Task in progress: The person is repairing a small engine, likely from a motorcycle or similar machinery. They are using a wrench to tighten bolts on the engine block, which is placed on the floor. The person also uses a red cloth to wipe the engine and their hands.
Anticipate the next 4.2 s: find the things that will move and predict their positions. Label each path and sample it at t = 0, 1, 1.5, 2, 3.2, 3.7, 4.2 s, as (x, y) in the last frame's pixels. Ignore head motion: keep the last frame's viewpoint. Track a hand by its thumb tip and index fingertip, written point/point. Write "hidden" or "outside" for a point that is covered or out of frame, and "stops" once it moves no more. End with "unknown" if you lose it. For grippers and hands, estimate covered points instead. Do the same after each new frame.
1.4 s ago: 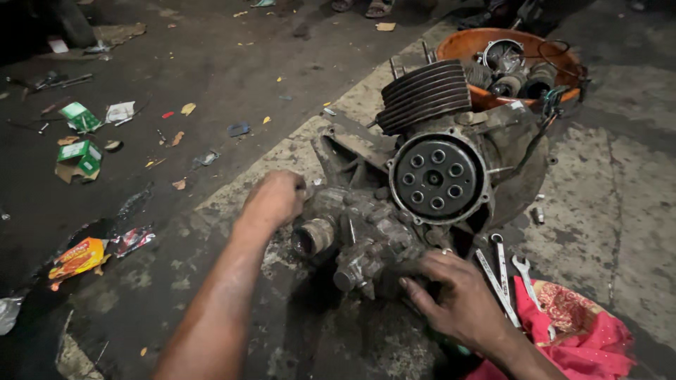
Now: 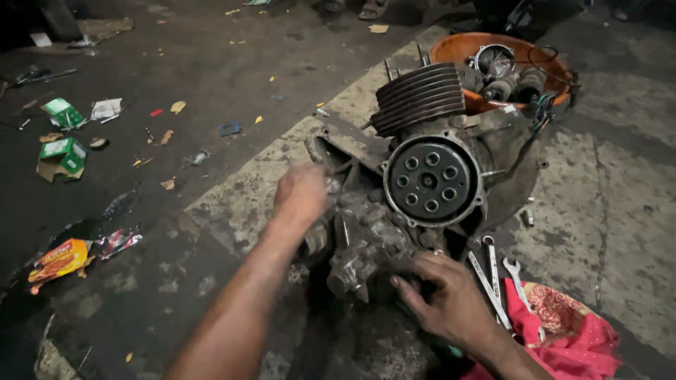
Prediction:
left hand: (313, 181)/(317, 177) (328, 185)/(334, 178) (333, 178)/(319, 172) (326, 174)/(321, 164) (349, 166)/(350, 163) (351, 163)/(351, 164) (349, 168)/(346, 177)

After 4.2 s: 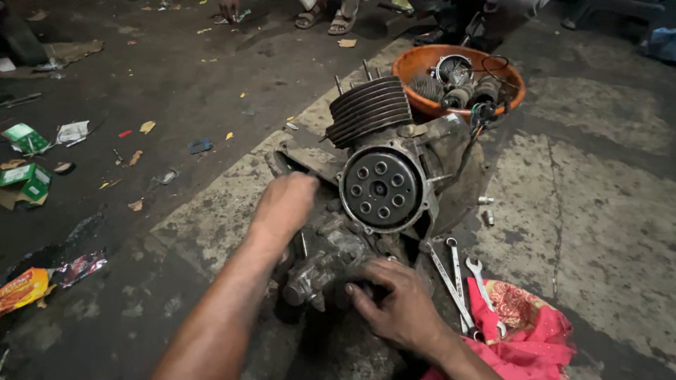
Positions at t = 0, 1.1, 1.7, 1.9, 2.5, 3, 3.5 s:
small silver wrench: hidden hidden hidden hidden hidden (312, 204) (301, 159)
left hand: (309, 183)/(308, 191) (310, 181)/(314, 183) (310, 188)/(309, 192) (309, 189)/(310, 191) (309, 192)/(310, 190) (305, 223)/(304, 207) (188, 181)/(191, 176)
right hand: (352, 291)/(355, 275) (353, 292)/(358, 276) (352, 293)/(356, 277) (353, 293)/(355, 276) (354, 296)/(358, 276) (316, 232)/(325, 202) (334, 196)/(341, 193)

